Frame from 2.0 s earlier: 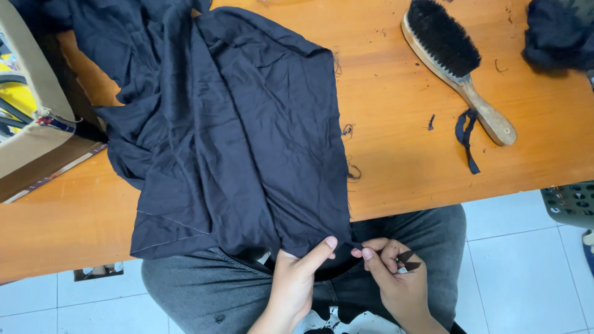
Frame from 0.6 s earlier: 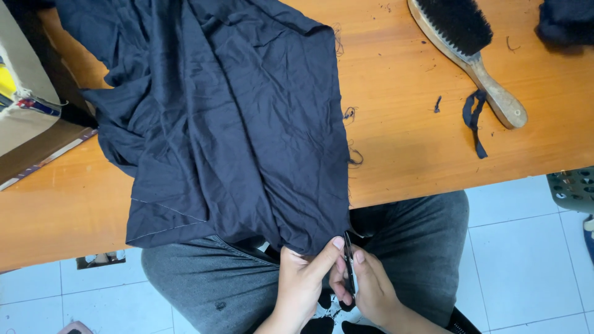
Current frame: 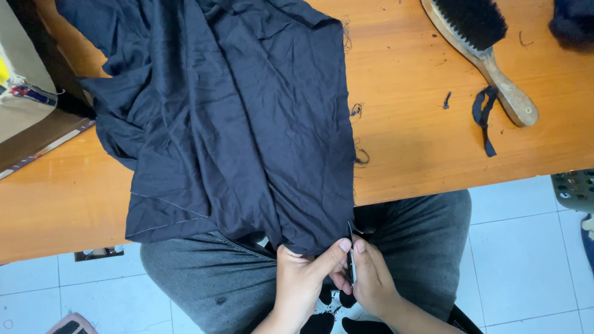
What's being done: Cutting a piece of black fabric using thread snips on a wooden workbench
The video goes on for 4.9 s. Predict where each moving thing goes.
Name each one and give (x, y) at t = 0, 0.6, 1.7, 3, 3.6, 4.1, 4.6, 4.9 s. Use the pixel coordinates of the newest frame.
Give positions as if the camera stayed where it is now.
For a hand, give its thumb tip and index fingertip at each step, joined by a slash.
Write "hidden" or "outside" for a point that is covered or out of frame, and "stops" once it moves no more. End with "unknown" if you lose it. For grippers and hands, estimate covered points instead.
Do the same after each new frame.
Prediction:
thread snips: (352, 252) (353, 254) (347, 251) (347, 250) (353, 252) (368, 251) (352, 259) (350, 257)
left hand: (348, 241)/(342, 267) (341, 241)/(345, 257) (345, 246)/(343, 267) (293, 238)/(325, 240) (307, 250)/(322, 226) (329, 251)/(326, 249) (338, 252)/(333, 258) (340, 253)/(341, 262)
right hand: (357, 240)/(340, 278) (359, 240)/(341, 273) (353, 239)/(334, 268) (356, 239)/(331, 260) (365, 243)/(339, 256) (376, 250)/(348, 253) (359, 258)/(325, 252) (356, 257)/(329, 238)

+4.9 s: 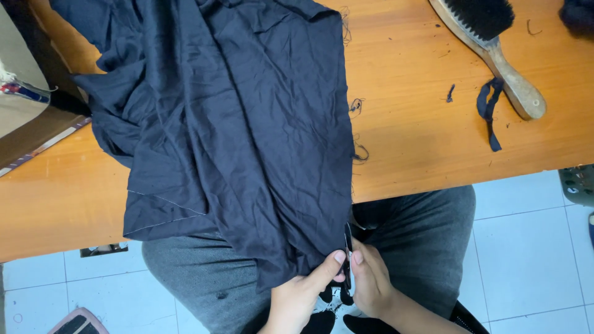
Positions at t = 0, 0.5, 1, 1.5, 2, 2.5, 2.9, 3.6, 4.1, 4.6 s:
thread snips: (349, 256) (346, 253) (345, 252) (344, 251) (346, 251) (346, 248) (347, 246) (347, 244) stops
left hand: (339, 251)/(340, 261) (341, 252)/(340, 272) (339, 250)/(340, 278) (337, 250)/(338, 277) (338, 252)/(336, 277) (338, 253)/(331, 288) (338, 255)/(331, 289) stops
right hand: (355, 256)/(328, 237) (351, 257)/(329, 233) (346, 259)/(334, 236) (348, 251)/(324, 239) (351, 250)/(324, 235) (351, 248)/(326, 232) (351, 246)/(327, 227) (353, 246)/(331, 231) (352, 241)/(324, 232) (351, 238)/(321, 227)

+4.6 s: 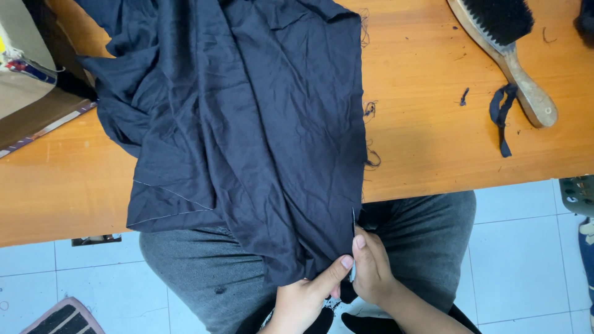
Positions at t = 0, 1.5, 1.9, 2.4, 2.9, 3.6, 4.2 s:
large black fabric piece: (235, 106) (237, 112) (238, 113) (239, 115) stops
left hand: (348, 258)/(334, 290) (351, 269)/(337, 299) (351, 270)/(337, 298) (351, 271)/(335, 299) (351, 272)/(335, 301) (351, 276)/(333, 308) (351, 277)/(329, 311)

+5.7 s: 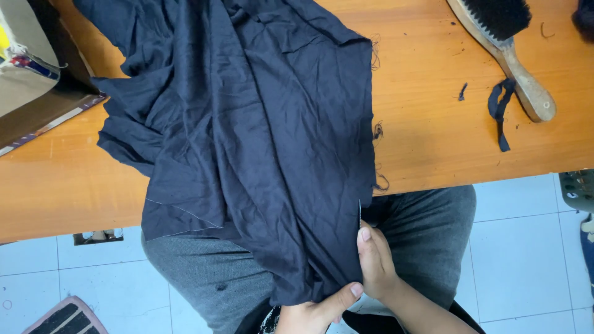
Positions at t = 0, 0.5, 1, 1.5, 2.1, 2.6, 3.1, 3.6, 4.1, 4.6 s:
left hand: (358, 285)/(340, 306) (357, 285)/(338, 312) (359, 285)/(332, 319) (357, 288)/(333, 318) (354, 289)/(330, 245) (353, 289)/(332, 249) (353, 290)/(337, 249) stops
right hand: (366, 231)/(332, 231) (365, 227)/(329, 225) (364, 226)/(332, 223) (364, 223)/(329, 222) (364, 222)/(327, 218) (365, 221)/(330, 226) (364, 220)/(332, 229) (366, 217)/(333, 229) (366, 215)/(330, 227) (367, 216)/(330, 218)

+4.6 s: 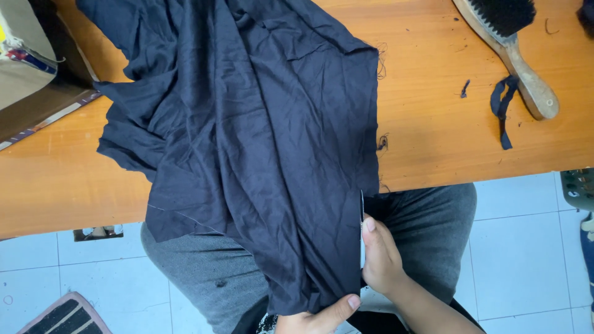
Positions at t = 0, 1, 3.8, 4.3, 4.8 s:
right hand: (369, 218)/(331, 220) (372, 217)/(339, 228) (373, 215)/(338, 224) (371, 212)/(338, 223) (379, 220)/(362, 247)

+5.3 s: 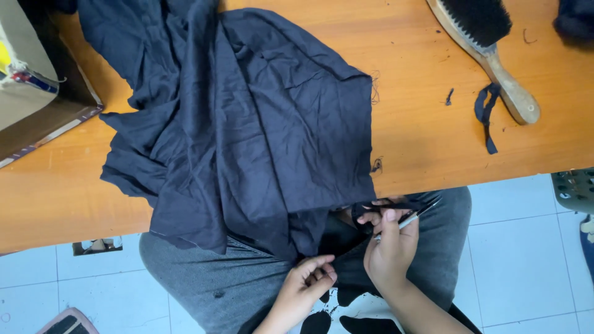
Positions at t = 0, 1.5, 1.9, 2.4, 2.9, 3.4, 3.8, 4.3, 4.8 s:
large black fabric piece: (246, 153) (235, 138) (235, 138) (234, 142) stops
thread snips: (405, 220) (371, 252) (365, 248) (362, 253) (362, 247) (358, 238) stops
left hand: (333, 275)/(337, 263) (334, 239)/(346, 233) (343, 246)/(344, 237) (345, 252)/(349, 263) (344, 256)/(346, 247) (341, 255)/(348, 247) (341, 256)/(347, 266) (343, 262)/(344, 232) (343, 261)/(346, 244)
right hand: (389, 211)/(387, 209) (375, 244)/(358, 262) (368, 241)/(351, 263) (364, 244)/(354, 268) (363, 238)/(351, 263) (363, 231)/(339, 238) (365, 235)/(349, 258) (369, 235)/(349, 226) (366, 233)/(340, 243)

